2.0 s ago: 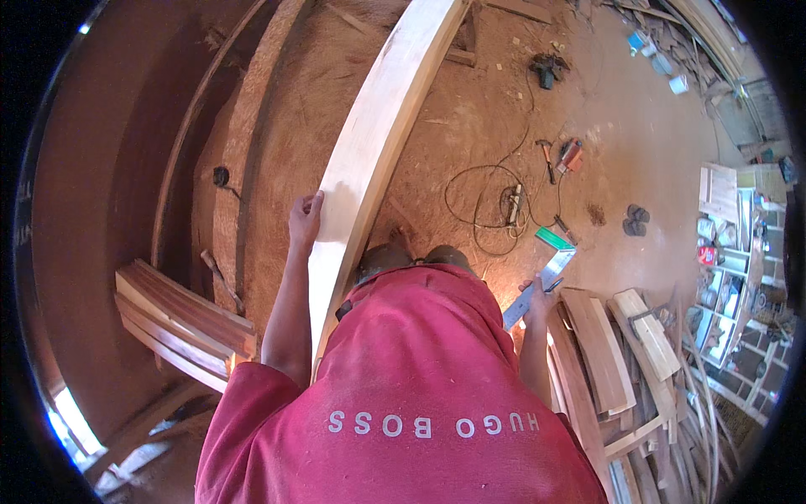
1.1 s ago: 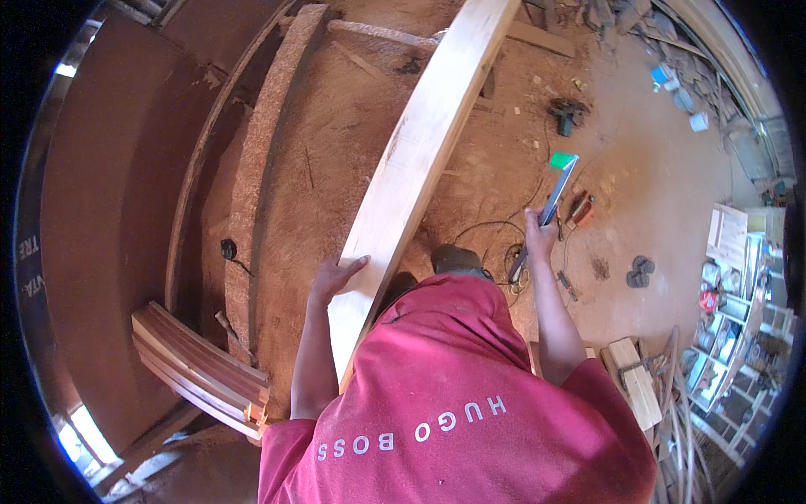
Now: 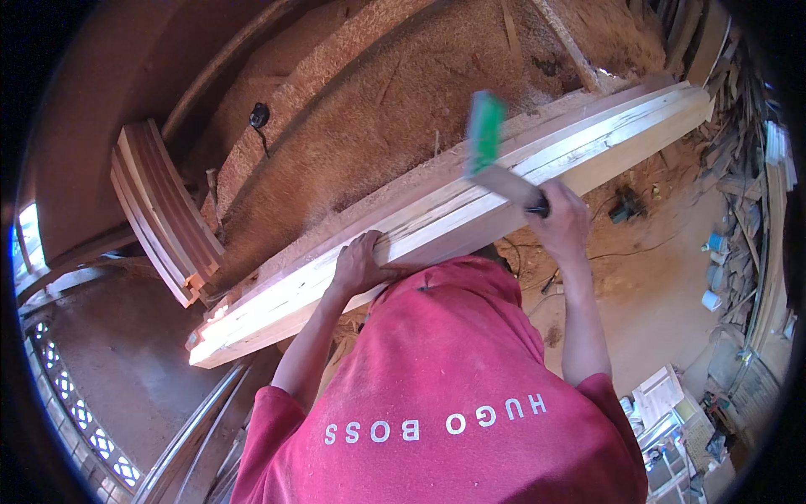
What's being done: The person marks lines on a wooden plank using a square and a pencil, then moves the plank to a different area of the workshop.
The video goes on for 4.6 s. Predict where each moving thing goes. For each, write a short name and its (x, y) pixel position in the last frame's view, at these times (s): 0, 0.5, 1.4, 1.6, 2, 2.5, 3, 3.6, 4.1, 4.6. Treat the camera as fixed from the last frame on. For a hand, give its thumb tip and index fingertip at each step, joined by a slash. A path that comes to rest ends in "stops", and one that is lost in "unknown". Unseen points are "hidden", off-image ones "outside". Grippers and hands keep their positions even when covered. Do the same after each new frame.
long pale wooden plank with a crack: (428, 229) (418, 239) (394, 287) (400, 289) (367, 362) (367, 438) (371, 492) (450, 499) (497, 480) (510, 482)
steel try square with green handle: (495, 176) (418, 223) (449, 259) (461, 281) (458, 348) (422, 403) (391, 445) (420, 450) (470, 444) (483, 446)
black pen: (538, 209) (463, 217) hidden hidden hidden hidden hidden hidden hidden hidden
left hand: (406, 274)/(379, 237) (407, 275)/(377, 239) (312, 327)/(316, 297) (314, 328)/(319, 300) (299, 388)/(296, 357) (294, 479)/(285, 463) outside outside outside outside
right hand: (530, 198)/(548, 197) (474, 244)/(460, 199) (498, 256)/(479, 232) (510, 262)/(493, 242) (488, 335)/(476, 318) (444, 399)/(432, 390) (407, 433)/(381, 422) (412, 429)/(389, 445) (450, 424)/(432, 443) (477, 433)/(456, 449)

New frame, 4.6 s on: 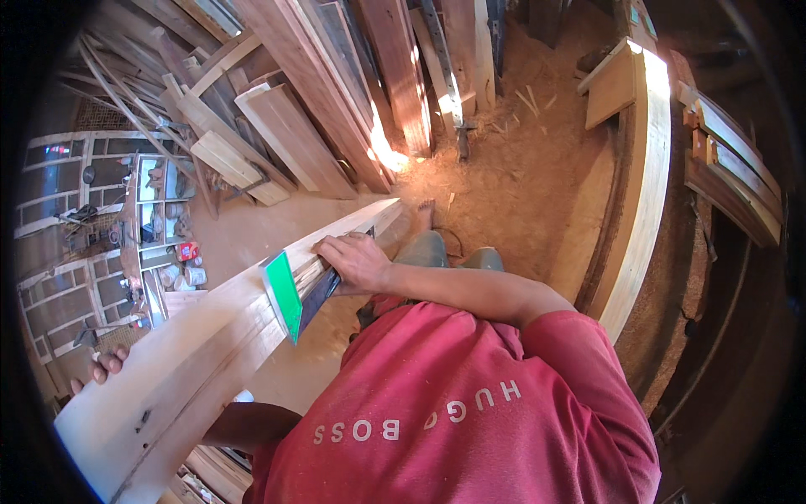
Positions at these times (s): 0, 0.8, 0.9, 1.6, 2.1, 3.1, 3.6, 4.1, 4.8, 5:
long pale wooden plank with a crack: (239, 325) (196, 178) (196, 173) (204, 42) outside outside (270, 30) hidden hidden hidden
steel try square with green handle: (309, 297) (274, 185) (274, 182) (492, 205) (506, 270) (480, 219) (452, 249) (480, 346) (469, 485) (444, 494)
black pen: hidden hidden hidden hidden hidden hidden hidden hidden (405, 481) (387, 477)
left hand: (86, 375)/(102, 378) (102, 163)/(109, 135) (103, 159)/(111, 131) (146, 26)/(157, 19) outside outside (287, 7)/outside (478, 321)/(493, 314) (502, 477)/(515, 475) (473, 494)/(489, 493)
right hand: (329, 291)/(319, 252) (287, 194)/(290, 163) (287, 191)/(290, 159) (476, 236)/(487, 235) (483, 277)/(485, 281) (465, 247)/(472, 253) (435, 278)/(444, 285) (442, 383)/(450, 384) (415, 485)/(414, 475) (397, 488)/(396, 480)

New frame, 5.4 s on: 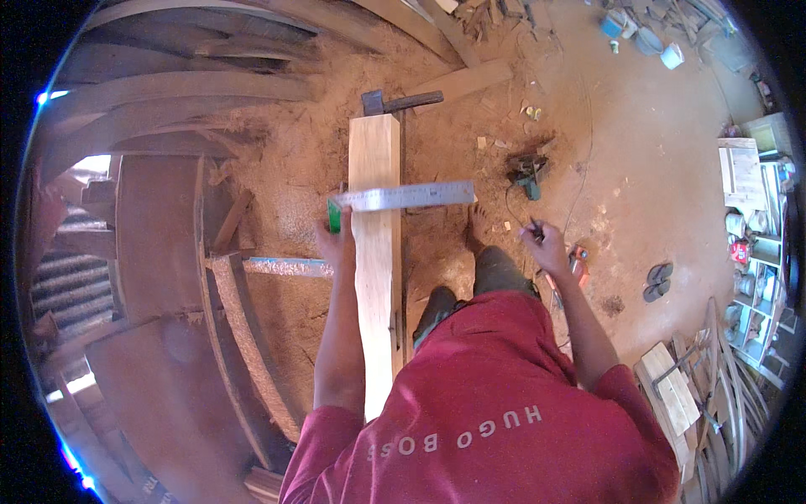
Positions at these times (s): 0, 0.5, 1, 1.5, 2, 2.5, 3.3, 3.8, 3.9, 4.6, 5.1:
steel try square with green handle: (390, 197) (397, 149) (394, 157) (299, 132) (396, 165) (441, 121) (438, 103) (415, 151) (402, 155) (393, 144) (392, 145)
black pen: (536, 229) (576, 210) (556, 195) (528, 143) (463, 144) (500, 128) (492, 117) (484, 131) (488, 139) (540, 126) (539, 121)
left hand: (348, 209)/(331, 219) (358, 152)/(341, 162) (357, 158)/(340, 167) (310, 118)/(302, 134) (457, 172)/(444, 165) (364, 180)/(341, 186) (409, 168)/(388, 151) (376, 170)/(369, 155) (353, 177)/(349, 169) (356, 146)/(335, 155) (352, 146)/(334, 154)
right hand: (521, 233)/(528, 234) (560, 211)/(565, 218) (540, 196)/(544, 202) (506, 144)/(510, 150) (448, 160)/(451, 166) (479, 127)/(478, 131) (467, 112)/(472, 112) (471, 132)/(476, 130) (473, 146)/(479, 149) (522, 125)/(522, 128) (520, 121)/(519, 120)

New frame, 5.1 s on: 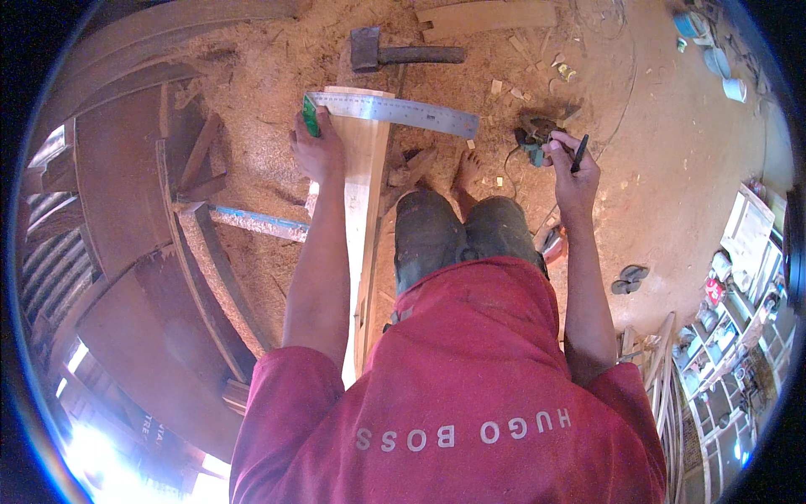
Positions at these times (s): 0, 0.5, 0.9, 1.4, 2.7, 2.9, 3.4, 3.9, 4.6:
steel try square with green handle: (378, 108) (382, 114) (381, 113) (377, 112) (352, 108) (347, 108) (353, 107) (378, 110) (369, 196)
black pen: (578, 154) (559, 139) (515, 103) (427, 69) (343, 77) (340, 81) (362, 87) (463, 98) (499, 159)
left hand: (323, 111)/(301, 114) (323, 111)/(301, 116) (326, 112)/(303, 116) (324, 114)/(303, 118) (326, 112)/(305, 117) (327, 114)/(307, 118) (326, 113)/(308, 118) (325, 116)/(305, 119) (318, 196)/(299, 195)
right hand: (554, 144)/(553, 136) (559, 116)/(537, 120) (513, 87)/(503, 96) (414, 71)/(417, 65) (333, 88)/(338, 78) (327, 93)/(331, 84) (351, 99)/(355, 90) (449, 102)/(451, 95) (491, 153)/(484, 150)

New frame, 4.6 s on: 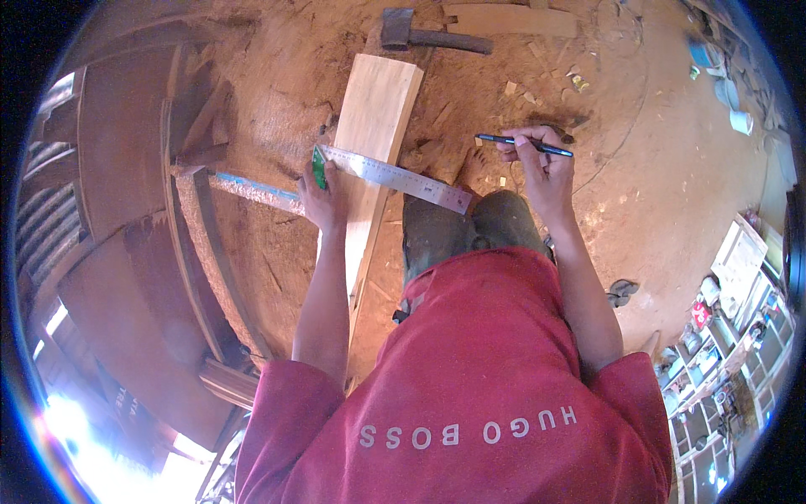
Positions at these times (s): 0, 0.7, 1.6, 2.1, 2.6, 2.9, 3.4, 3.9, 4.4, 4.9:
steel try square with green handle: (382, 173) (383, 181) (380, 180) (380, 179) (365, 176) (365, 176) (367, 177) (367, 175) (377, 183) (377, 184)
black pen: (525, 144) (503, 198) (478, 215) (460, 198) (400, 180) (391, 175) (408, 181) (390, 177) (452, 207) (455, 207)
left hand: (329, 165)/(309, 163) (332, 176)/(312, 173) (330, 177)/(309, 171) stops
right hand: (518, 137)/(511, 134) (493, 190)/(491, 184) (462, 212)/(467, 204) (440, 197)/(443, 188) (385, 187)/(387, 179) (376, 183)/(378, 176) (391, 188)/(395, 181) (377, 188)/(380, 178) (436, 208)/(439, 199) (438, 208)/(442, 198)

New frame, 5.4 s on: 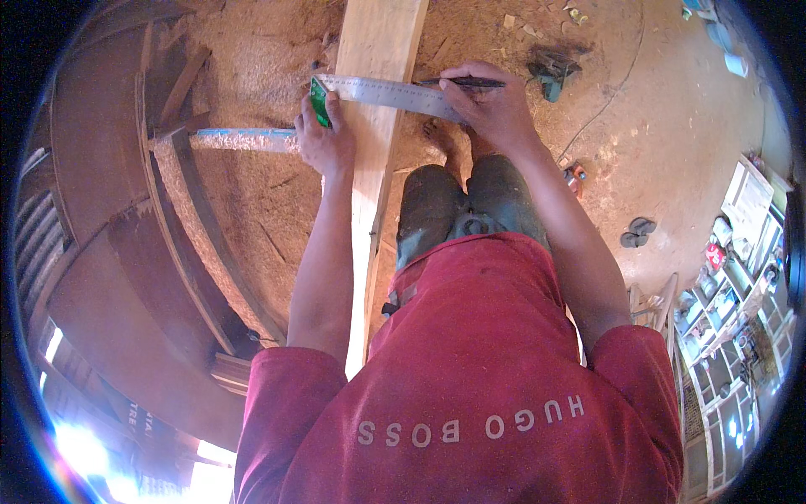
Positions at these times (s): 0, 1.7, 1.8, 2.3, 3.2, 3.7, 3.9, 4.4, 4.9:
steel try square with green handle: (385, 93) (396, 90) (394, 88) (253, 212) (356, 303) (366, 282) stops
black pen: (462, 82) (521, 97) (535, 103) (579, 146) (509, 298) (499, 326) (497, 321) (492, 318) (473, 318)
left hand: (335, 95)/(307, 97) (337, 93)/(308, 95) (336, 92)/(307, 95) (259, 266)/(269, 256) (325, 315)/(311, 310) (330, 288)/(313, 282) stops
right hand: (447, 86)/(448, 78) (500, 97)/(501, 96) (514, 100)/(513, 100) (557, 148)/(542, 143) (493, 301)/(486, 292) (485, 324)/(479, 320) (484, 318)/(477, 315) (479, 315)/(472, 310) (458, 318)/(453, 312)

